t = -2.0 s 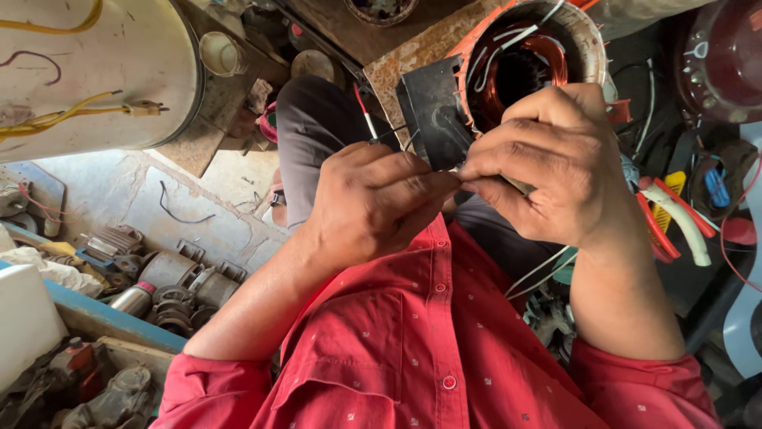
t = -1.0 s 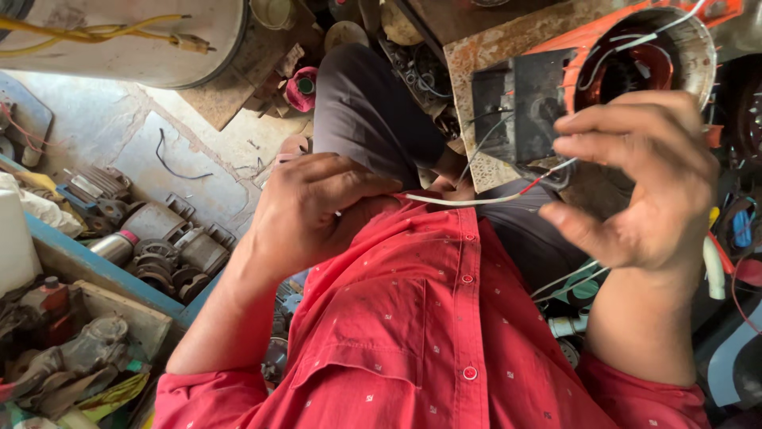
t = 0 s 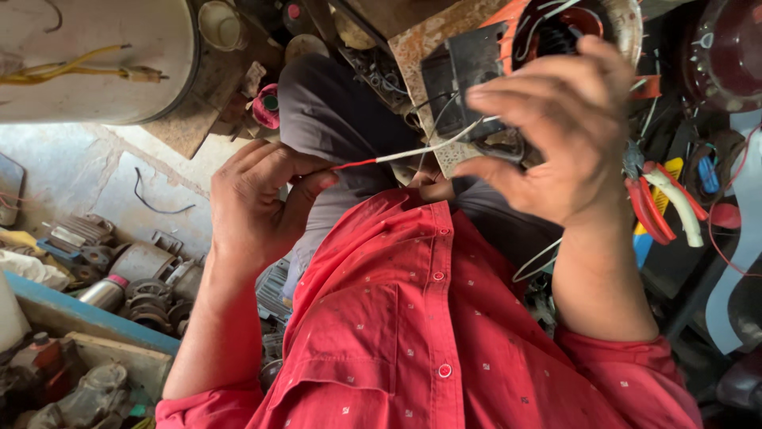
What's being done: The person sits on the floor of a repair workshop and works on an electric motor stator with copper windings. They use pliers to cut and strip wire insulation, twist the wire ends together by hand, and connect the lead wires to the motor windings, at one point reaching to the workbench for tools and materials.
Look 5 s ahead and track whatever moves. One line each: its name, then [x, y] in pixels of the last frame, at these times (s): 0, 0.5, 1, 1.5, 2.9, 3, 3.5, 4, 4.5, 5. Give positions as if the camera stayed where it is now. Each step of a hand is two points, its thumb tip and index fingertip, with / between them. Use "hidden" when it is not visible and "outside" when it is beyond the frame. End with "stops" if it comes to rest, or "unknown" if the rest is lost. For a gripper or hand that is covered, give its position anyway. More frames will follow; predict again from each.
red lead wire: [355, 164] hidden hidden hidden hidden hidden [402, 217] [429, 247] [430, 246] hidden
long white insulation sleeve: [426, 149] [459, 139] [491, 136] [485, 129] [516, 131] [521, 126] [479, 170] [489, 178] [492, 175] [501, 160]
left hand: [336, 180]/[325, 175] [466, 166]/[449, 120] [480, 151]/[482, 131] [497, 135]/[492, 122] [511, 137]/[508, 123] [510, 137]/[509, 121] [400, 229]/[398, 213] [421, 265]/[416, 252] [416, 268]/[408, 260] [505, 194]/[494, 157]
right hand: [448, 163]/[468, 108] [494, 125]/[501, 115] [502, 134]/[512, 118] [518, 125]/[530, 114] [510, 141]/[527, 112] [507, 146]/[529, 107] [475, 222]/[455, 188] [461, 220]/[450, 211] [470, 215]/[460, 207] [456, 202]/[462, 201]

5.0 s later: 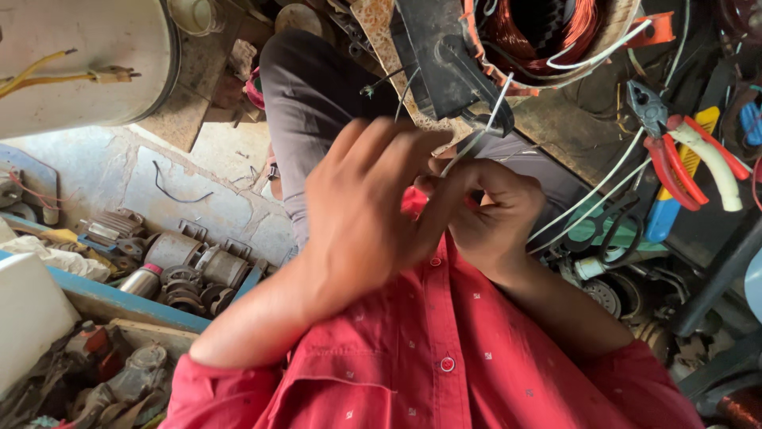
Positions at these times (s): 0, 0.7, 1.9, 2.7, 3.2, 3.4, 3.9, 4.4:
red lead wire: hidden hidden hidden [384, 216] [402, 216] [401, 215] [406, 212] [473, 228]
long white insulation sleeve: [482, 131] [474, 97] [475, 99] [456, 142] [467, 141] [469, 138] [474, 134] [541, 126]
left hand: [469, 176]/[450, 136] [453, 118]/[460, 93] [462, 111]/[471, 88] [384, 233]/[377, 218] [394, 237]/[389, 228] [394, 237]/[389, 228] [396, 236]/[388, 226] [490, 126]/[531, 92]
right hand: [436, 182]/[441, 180] [493, 100]/[499, 83] [502, 106]/[501, 88] [462, 202]/[425, 172] [454, 175]/[427, 168] [453, 175]/[428, 165] [465, 165]/[444, 162] [533, 140]/[506, 138]

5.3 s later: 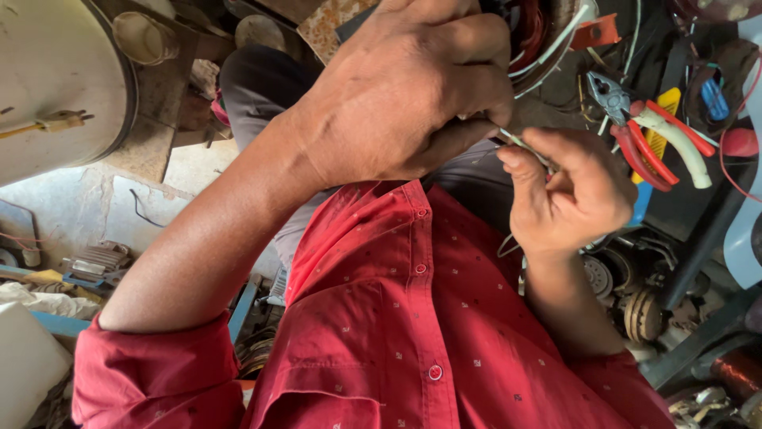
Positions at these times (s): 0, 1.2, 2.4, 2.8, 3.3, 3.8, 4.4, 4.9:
red lead wire: hidden [493, 229] [456, 67] [491, 32] [484, 42] [470, 37] [437, 22] [349, 97]
long white insulation sleeve: [519, 143] [523, 152] [551, 121] [578, 108] [553, 104] [545, 84] [488, 36] [468, 37]
left hand: [478, 140]/[476, 122] [504, 134]/[518, 108] [415, 76]/[389, 77] [233, 150]/[281, 147] [348, 132]/[348, 118] [366, 112]/[365, 79] [361, 107]/[353, 104] [326, 130]/[325, 130]
right hand: [508, 137]/[538, 125] [528, 175]/[558, 155] [512, 82]/[549, 64] [548, 79]/[579, 55] [527, 77]/[547, 61] [502, 51]/[526, 51] [479, 48]/outside [462, 53]/[464, 17]

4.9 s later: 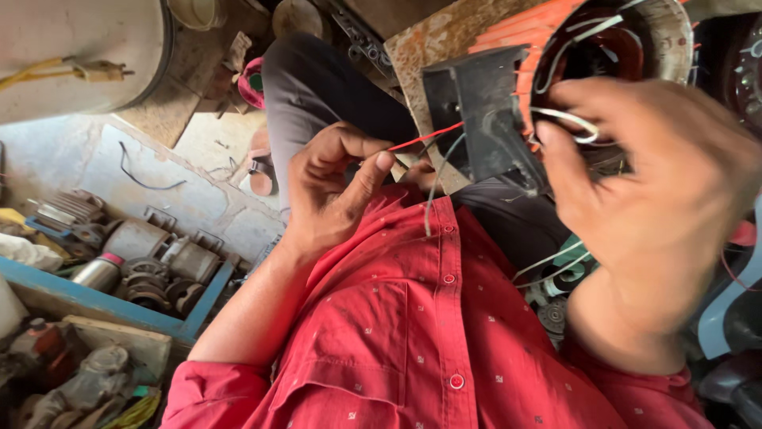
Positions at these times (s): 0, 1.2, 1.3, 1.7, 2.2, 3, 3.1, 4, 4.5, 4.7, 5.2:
red lead wire: [425, 137] [434, 137] [436, 136] hidden hidden hidden hidden hidden hidden hidden [435, 112]
long white insulation sleeve: [571, 119] [572, 118] [570, 119] [558, 134] [572, 146] [573, 152] [576, 152] [551, 150] [523, 140] [521, 140] hidden
left hand: [385, 157]/[383, 157] [390, 173]/[386, 171] [392, 175]/[389, 174] [531, 285]/[515, 152] [509, 204]/[540, 123] [539, 147]/[557, 128] [538, 148]/[547, 122] [515, 171]/[514, 136] [503, 171]/[500, 138] [517, 172]/[529, 135] [409, 139]/[414, 100]
right hand: [558, 130]/[575, 102] [606, 127]/[603, 115] [604, 129]/[600, 113] [604, 145]/[598, 136] [621, 157]/[616, 132] [623, 141]/[628, 122] [621, 147]/[632, 133] [590, 157]/[589, 140] [565, 165]/[586, 163] [567, 165]/[583, 157] [590, 140]/[579, 125]

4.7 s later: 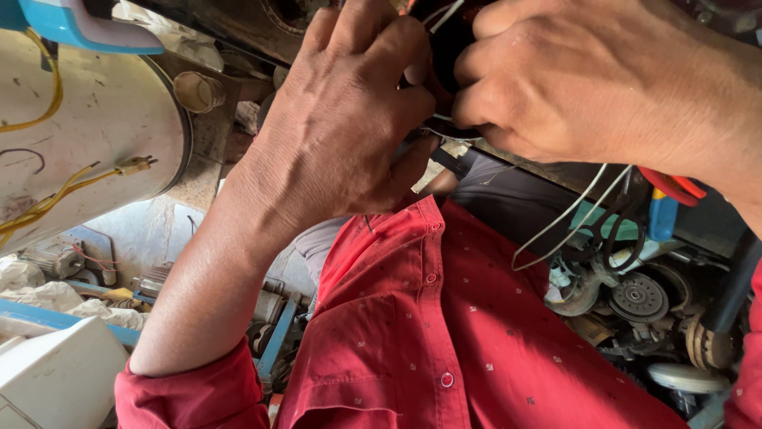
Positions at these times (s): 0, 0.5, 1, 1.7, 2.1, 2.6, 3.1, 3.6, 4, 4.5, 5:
red lead wire: hidden [327, 124] [283, 155] [262, 151] [307, 152] hidden hidden hidden hidden hidden hidden
long white insulation sleeve: [441, 118] hidden hidden hidden hidden hidden [444, 121] [460, 122] [456, 120] [451, 122] [450, 120]
left hand: [426, 151]/[421, 112] [338, 149]/[328, 112] [367, 146]/[373, 142] [341, 127]/[345, 121] [307, 157]/[309, 154] [446, 203]/[424, 110] [430, 173]/[421, 98] [439, 171]/[422, 100] [439, 179]/[411, 118] [434, 175]/[411, 111] [432, 178]/[418, 123]
right hand: [497, 129]/[510, 116] [527, 95]/[512, 84] unknown

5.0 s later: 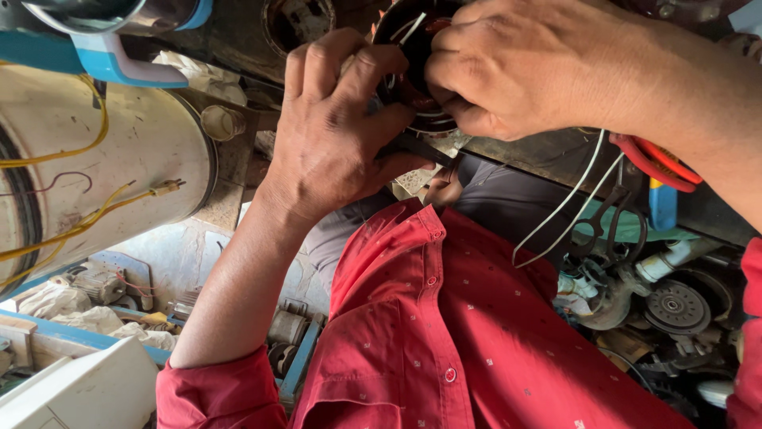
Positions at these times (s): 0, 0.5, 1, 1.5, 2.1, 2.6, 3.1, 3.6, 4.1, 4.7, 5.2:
short beige sleeve piece: hidden hidden hidden hidden hidden hidden hidden [567, 75] [608, 157] [621, 133] [611, 104]
left hand: [420, 169]/[401, 119] [420, 169]/[417, 109] [424, 164]/[400, 117] [430, 165]/[394, 122] [423, 160]/[402, 116] [425, 165]/[397, 126] [409, 170]/[409, 121] [522, 278]/[549, 240] [596, 103]/[603, 110] [629, 87]/[638, 90] [628, 58]/[639, 61]
right hand: [461, 116]/[464, 81] [453, 105]/[452, 101] [478, 104]/[486, 101] [472, 101]/[487, 96] [479, 101]/[484, 97] [484, 98]/[482, 97] [463, 120]/[454, 105] [591, 92]/[603, 77] [630, 174]/[648, 154] [627, 147]/[620, 149] [664, 240]/[632, 251]

